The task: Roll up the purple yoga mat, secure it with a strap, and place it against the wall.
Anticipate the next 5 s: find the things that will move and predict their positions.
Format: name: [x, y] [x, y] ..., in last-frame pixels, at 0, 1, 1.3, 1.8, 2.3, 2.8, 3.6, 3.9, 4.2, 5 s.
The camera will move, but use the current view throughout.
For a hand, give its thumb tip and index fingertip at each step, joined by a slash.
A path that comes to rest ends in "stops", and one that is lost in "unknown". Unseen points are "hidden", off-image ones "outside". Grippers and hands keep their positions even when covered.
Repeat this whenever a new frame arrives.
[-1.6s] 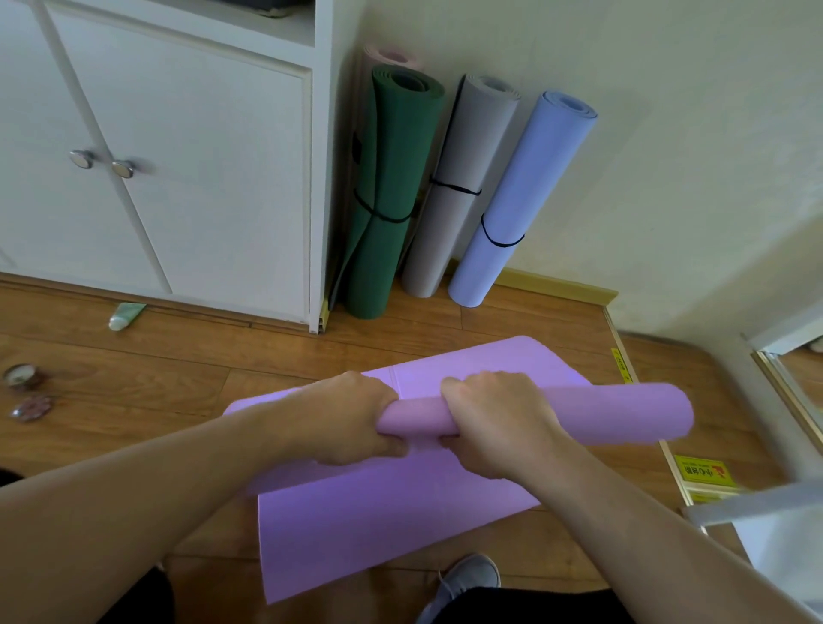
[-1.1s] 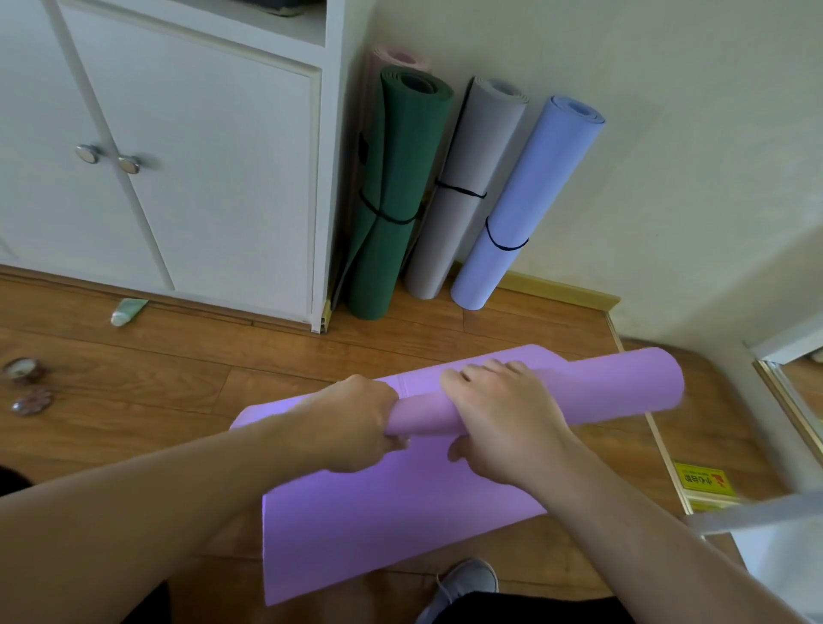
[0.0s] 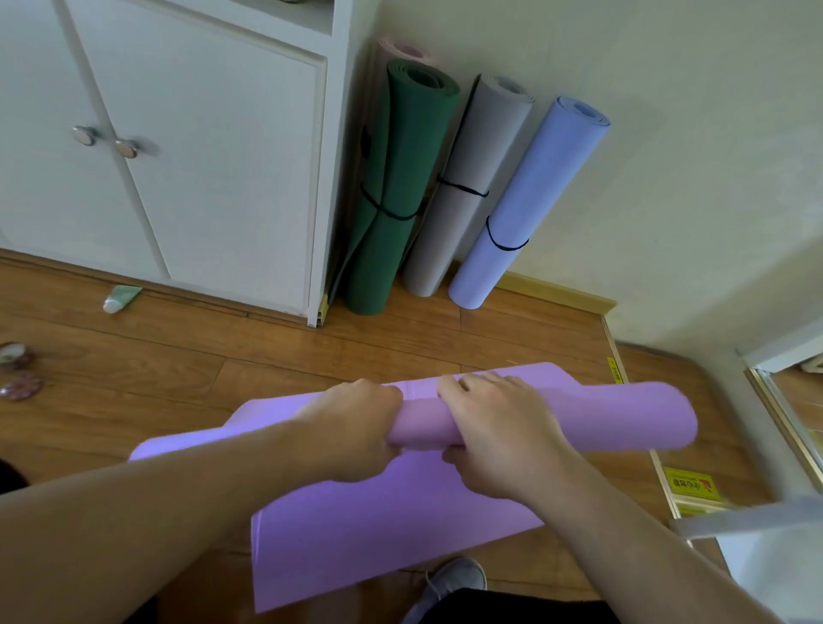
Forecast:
left hand: [402, 444]/[388, 421] [393, 419]/[397, 394] [398, 431]/[403, 400] [392, 431]/[403, 402] [392, 434]/[402, 404] [389, 429]/[406, 395] [391, 447]/[404, 407] [397, 444]/[405, 402] [401, 431]/[412, 388] [403, 451]/[400, 403]
right hand: [441, 445]/[445, 400] [448, 430]/[447, 397] [463, 432]/[458, 414] [457, 431]/[455, 409] [463, 438]/[458, 417] [456, 440]/[456, 409] [451, 439]/[456, 407] [446, 444]/[446, 398] [456, 439]/[462, 408] [450, 447]/[454, 384]

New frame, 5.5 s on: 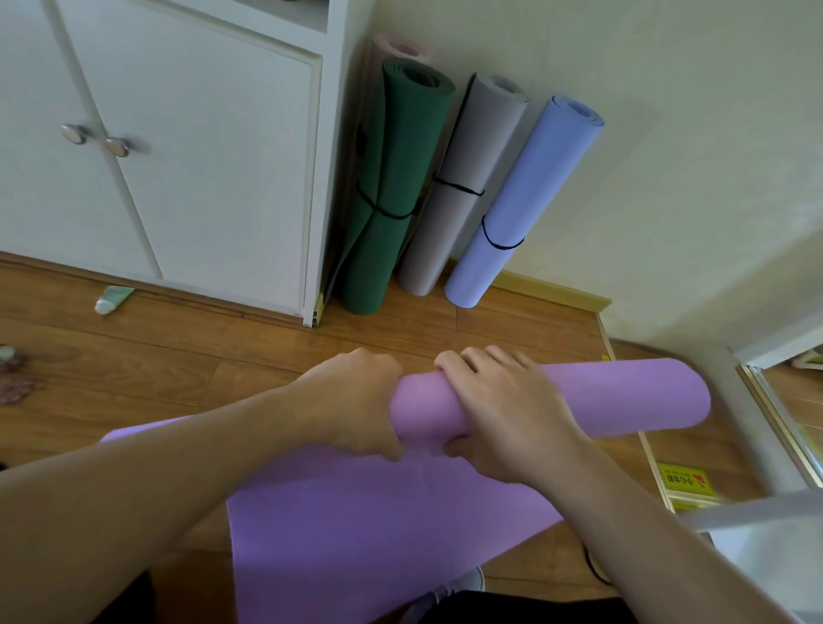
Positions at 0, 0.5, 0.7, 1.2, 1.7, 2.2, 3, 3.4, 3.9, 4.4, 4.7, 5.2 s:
purple yoga mat: [422, 431] [419, 429] [423, 432] [413, 432] [414, 432] [417, 432] [425, 436] [425, 394] [414, 426] [413, 428] [405, 433] [402, 412]
left hand: [397, 450]/[391, 404] [396, 441]/[389, 397] [401, 465]/[400, 411] [385, 463]/[384, 408] [386, 461]/[385, 412] [390, 457]/[385, 411] [392, 467]/[397, 398] [366, 378]/[391, 338] [378, 406]/[385, 367] [386, 428]/[385, 373] [380, 451]/[377, 393] [383, 416]/[383, 354]
right hand: [450, 450]/[448, 382] [450, 448]/[445, 373] [460, 433]/[455, 390] [443, 439]/[447, 388] [449, 445]/[448, 382] [453, 455]/[445, 372] [461, 435]/[460, 395] [465, 409]/[474, 359] [437, 451]/[445, 375] [443, 444]/[440, 380] [441, 451]/[445, 401] [439, 444]/[442, 363]

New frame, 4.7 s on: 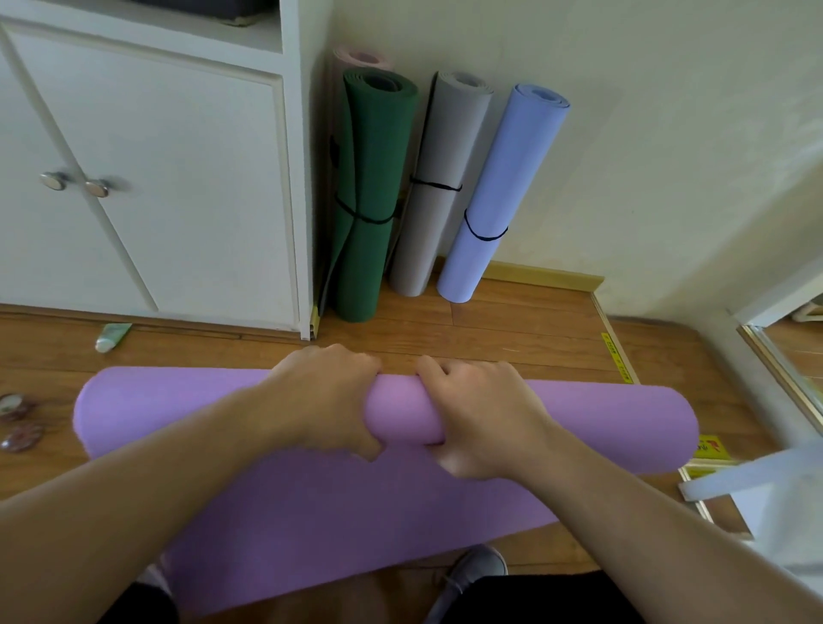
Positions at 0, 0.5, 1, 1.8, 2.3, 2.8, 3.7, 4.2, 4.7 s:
purple yoga mat: [403, 430] [397, 410] [397, 414] [394, 420] [395, 419] [398, 417] [397, 416] [396, 410] [397, 407]
left hand: [379, 450]/[371, 394] [378, 415]/[372, 356] [374, 416]/[370, 352] [371, 432]/[377, 363] [369, 429]/[365, 367] [365, 423]/[370, 349] [366, 438]/[375, 356] [366, 432]/[375, 323] [374, 410]/[382, 326]
right hand: [440, 443]/[437, 394] [438, 437]/[432, 358] [428, 444]/[423, 328] [425, 430]/[424, 372] [425, 440]/[423, 371] [425, 452]/[420, 354] [419, 428]/[421, 363] [422, 421]/[419, 357] [423, 428]/[423, 354]

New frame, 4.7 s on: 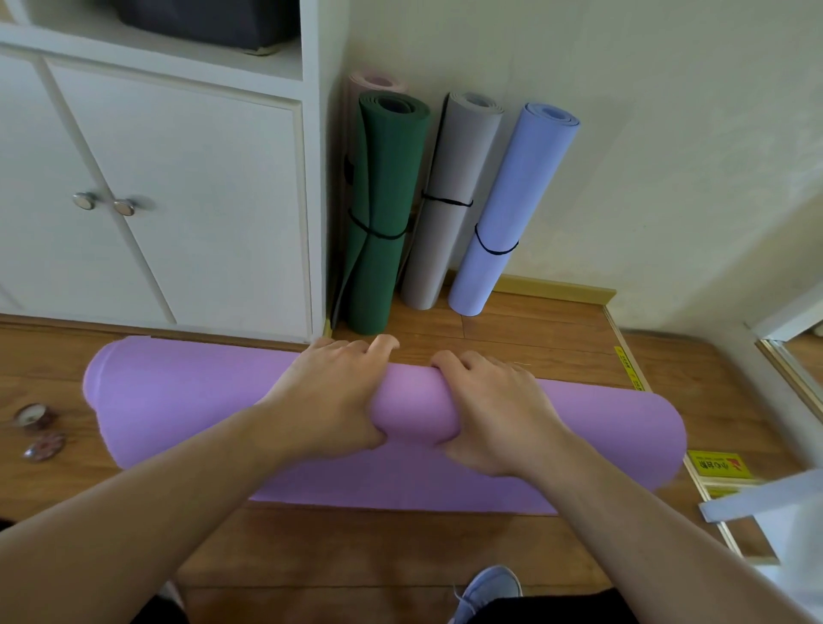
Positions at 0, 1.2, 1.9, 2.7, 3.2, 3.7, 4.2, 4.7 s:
purple yoga mat: [411, 422] [406, 429] [405, 427] [409, 427] [407, 425] [395, 430] [402, 424] [406, 427]
left hand: [388, 425]/[396, 342] [381, 443]/[378, 384] [382, 452]/[383, 368] [386, 457]/[390, 366] [381, 457]/[392, 362] [373, 452]/[375, 378] [376, 432]/[378, 366] [376, 435]/[382, 366]
right hand: [437, 443]/[436, 370] [432, 458]/[437, 380] [436, 450]/[436, 382] [436, 444]/[434, 371] [438, 444]/[437, 380] [430, 450]/[428, 382] [426, 453]/[427, 356] [426, 460]/[426, 361]

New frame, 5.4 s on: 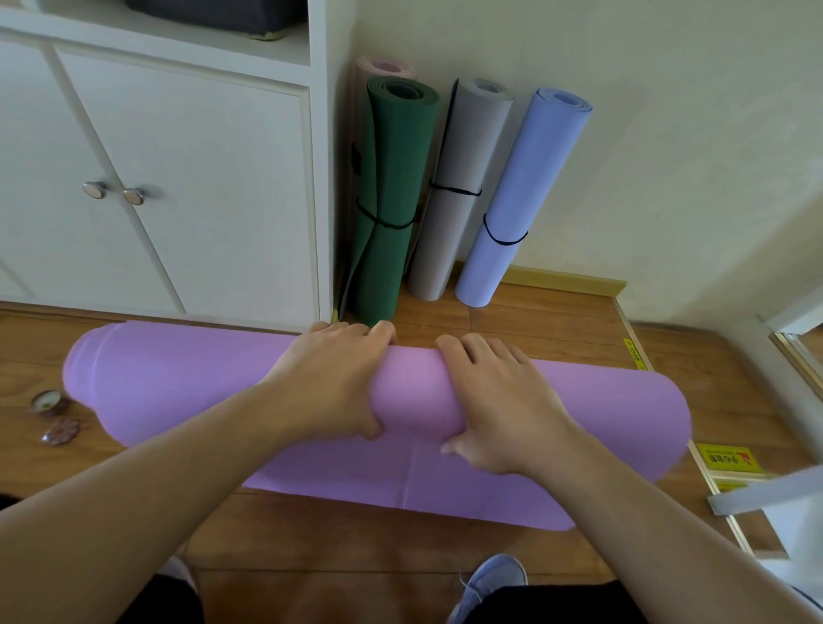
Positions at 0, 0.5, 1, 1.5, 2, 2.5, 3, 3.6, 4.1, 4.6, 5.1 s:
purple yoga mat: [410, 414] [414, 419] [418, 421] [423, 433] [415, 423] [405, 425] [410, 421] [411, 422] [416, 428] [412, 428] [406, 418]
left hand: [381, 429]/[386, 356] [388, 428]/[392, 361] [390, 430]/[402, 356] [384, 445]/[406, 352] [383, 455]/[398, 356] [379, 450]/[380, 368] [393, 439]/[388, 362] [392, 450]/[389, 366] [384, 463]/[395, 373] [396, 468]/[400, 371] [398, 449]/[389, 367]
right hand: [442, 446]/[441, 346] [441, 451]/[433, 351] [440, 455]/[431, 346] [445, 452]/[435, 370] [437, 435]/[431, 352] [434, 445]/[430, 362] [437, 464]/[431, 352] [432, 463]/[423, 340] [429, 452]/[428, 357] [430, 458]/[424, 368] [426, 462]/[416, 335]

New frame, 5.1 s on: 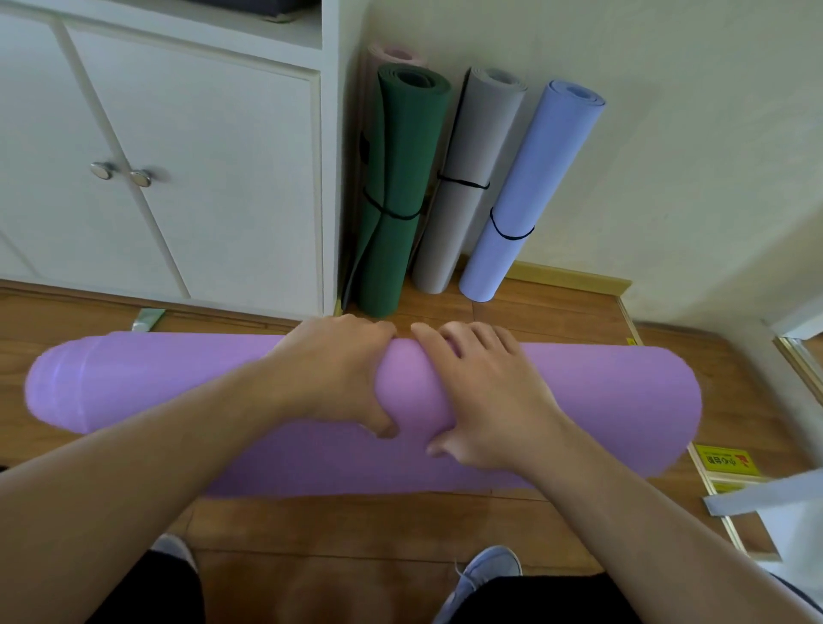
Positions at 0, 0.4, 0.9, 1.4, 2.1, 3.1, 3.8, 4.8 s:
left hand: [401, 436]/[393, 355] [385, 455]/[414, 330] [390, 446]/[394, 360] [395, 441]/[395, 358] [382, 440]/[382, 366] [374, 454]/[404, 333] [372, 451]/[398, 349] [383, 447]/[391, 369]
right hand: [427, 451]/[421, 325] [424, 439]/[433, 348] [426, 447]/[425, 352] [427, 462]/[425, 333] [431, 454]/[429, 341] [434, 442]/[446, 369] [431, 450]/[433, 360] [430, 466]/[423, 338]

